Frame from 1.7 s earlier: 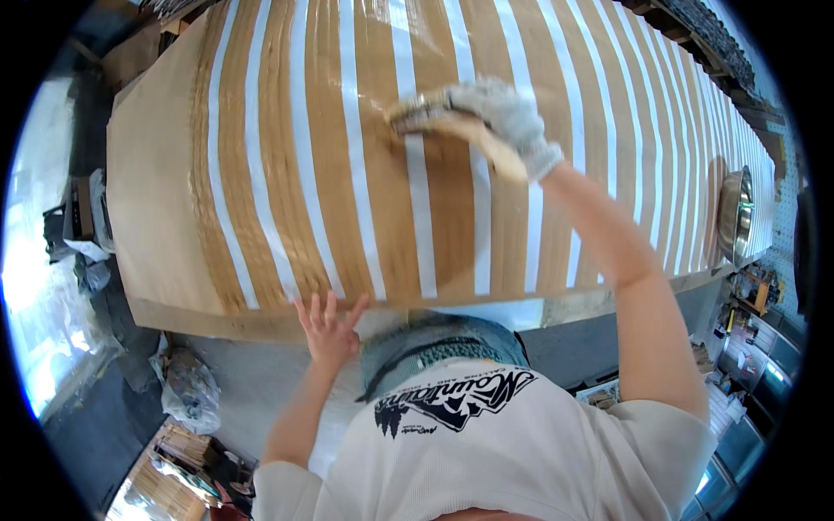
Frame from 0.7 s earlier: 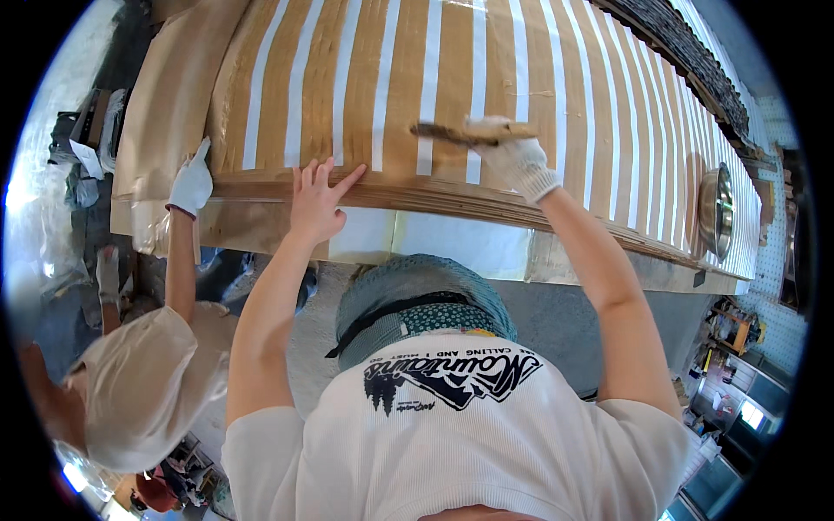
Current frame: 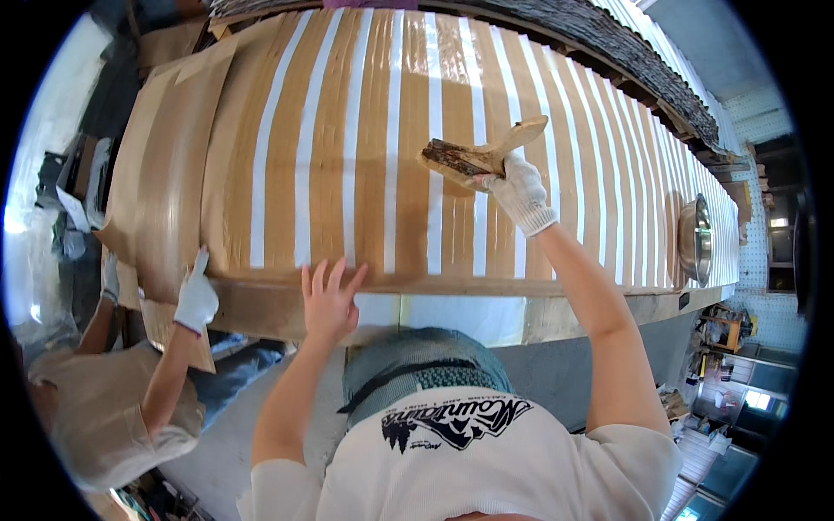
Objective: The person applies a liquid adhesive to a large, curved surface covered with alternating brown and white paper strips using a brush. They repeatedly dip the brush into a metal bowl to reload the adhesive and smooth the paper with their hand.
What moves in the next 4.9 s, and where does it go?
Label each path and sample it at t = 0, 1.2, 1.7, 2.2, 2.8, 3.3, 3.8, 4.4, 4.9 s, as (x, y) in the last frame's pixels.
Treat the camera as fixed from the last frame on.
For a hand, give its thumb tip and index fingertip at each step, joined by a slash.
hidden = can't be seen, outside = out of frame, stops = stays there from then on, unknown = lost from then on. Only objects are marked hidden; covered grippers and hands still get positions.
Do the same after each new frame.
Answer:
wide wooden-handled paste brush: (477, 156) (428, 17) (397, 8) outside outside outside (459, 19) (327, 19) (516, 45)
left hand: (349, 304)/(366, 269) (364, 331)/(368, 306) (365, 327)/(374, 305) (367, 323)/(378, 301) (367, 320)/(381, 298) (365, 325)/(373, 307) (365, 324)/(372, 308) (371, 318)/(377, 293) (369, 318)/(375, 290)
right hand: (477, 179)/(495, 165) (436, 21)/(440, 7) (401, 16)/(408, 1) (384, 5)/outside outside (438, 3)/outside (464, 24)/(471, 12) (329, 15)/(338, 17) (508, 29)/(521, 28)

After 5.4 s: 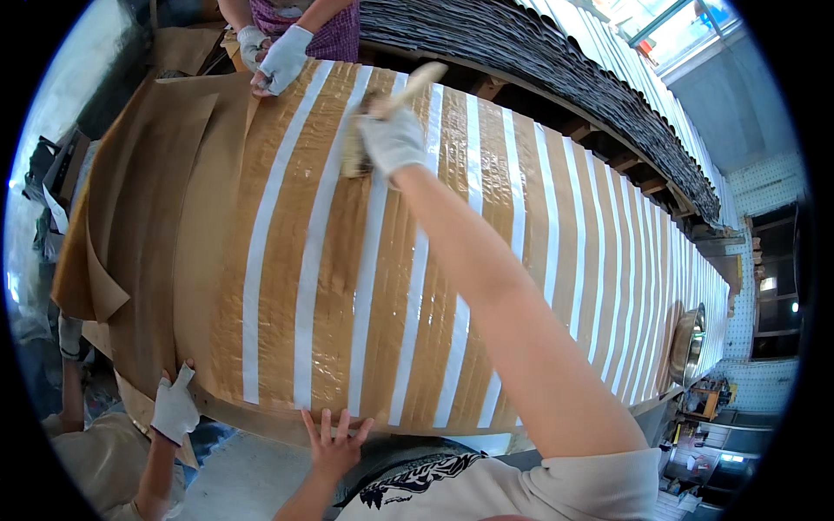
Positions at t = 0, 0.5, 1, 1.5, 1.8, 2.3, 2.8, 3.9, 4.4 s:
wide wooden-handled paste brush: (375, 117) (561, 179) (394, 168) (538, 231) (308, 207) (552, 303) (413, 306) (568, 374) (493, 426)
left hand: (358, 436)/(370, 420) (357, 436)/(371, 419) (356, 430)/(370, 416) (359, 426)/(374, 411) (359, 427)/(375, 414) (353, 425)/(377, 412) (341, 428)/(368, 413) (345, 433)/(363, 409) (352, 426)/(344, 402)
right hand: (371, 117)/(384, 115) (551, 163)/(562, 166) (392, 176)/(415, 160) (529, 220)/(537, 216) (316, 216)/(341, 196) (546, 298)/(562, 292) (401, 316)/(436, 288) (561, 378)/(584, 363) (497, 428)/(500, 415)

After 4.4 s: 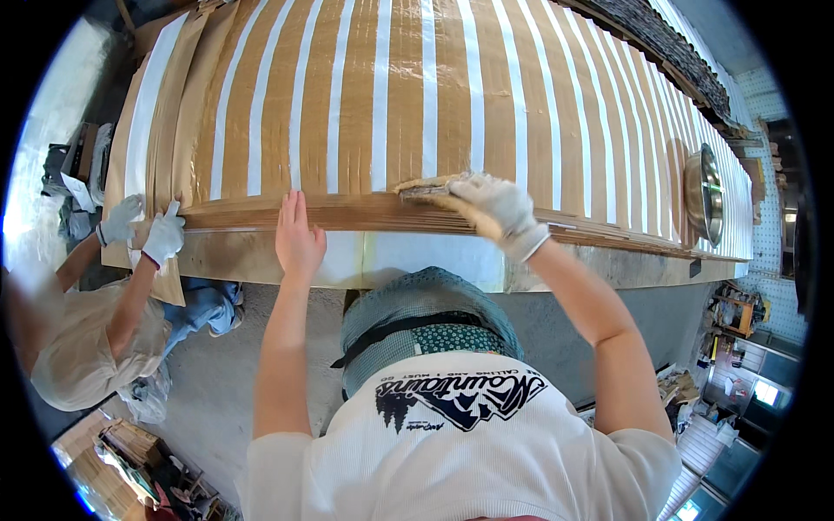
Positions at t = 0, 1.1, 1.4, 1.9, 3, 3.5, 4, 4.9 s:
wide wooden-handled paste brush: (450, 198) (380, 181) (347, 153) (318, 121) (285, 66) (453, 15) (457, 5) outside
left hand: (313, 226)/(300, 192) (314, 233)/(306, 194) (275, 218)/(257, 189) (265, 219)/(250, 188) (258, 230)/(249, 196) (253, 238)/(245, 202) (253, 240)/(244, 209) (297, 251)/(278, 209)
right hand: (455, 199)/(455, 183) (396, 187)/(385, 170) (355, 162)/(342, 146) (308, 140)/(324, 135) (290, 70)/(307, 70) (445, 27)/(458, 24) outside/(453, 3) outside

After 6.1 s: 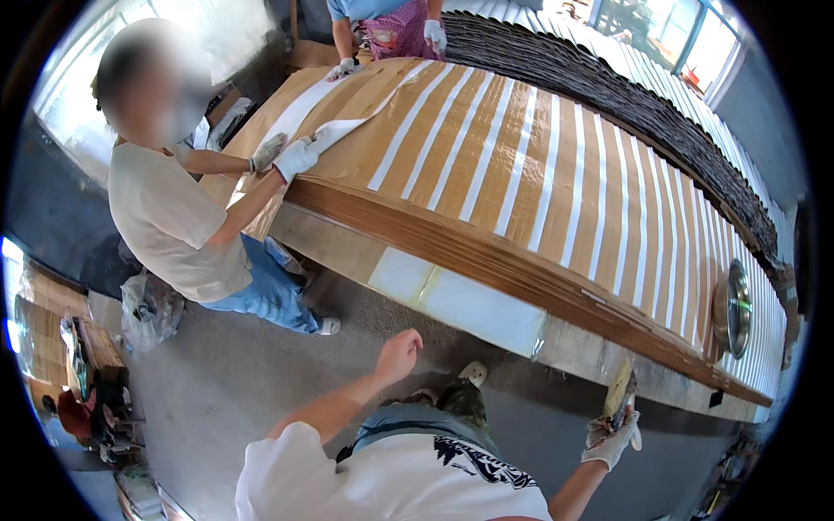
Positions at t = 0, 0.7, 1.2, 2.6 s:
wide wooden-handled paste brush: (620, 401) (660, 452) (662, 308) (639, 346)
left hand: (414, 347)/(418, 345) (338, 154)/(335, 152) (304, 158)/(282, 151) (408, 198)/(402, 195)
right hand: (639, 411)/(631, 404) (668, 452)/(660, 449) (678, 315)/(667, 316) (653, 361)/(645, 353)

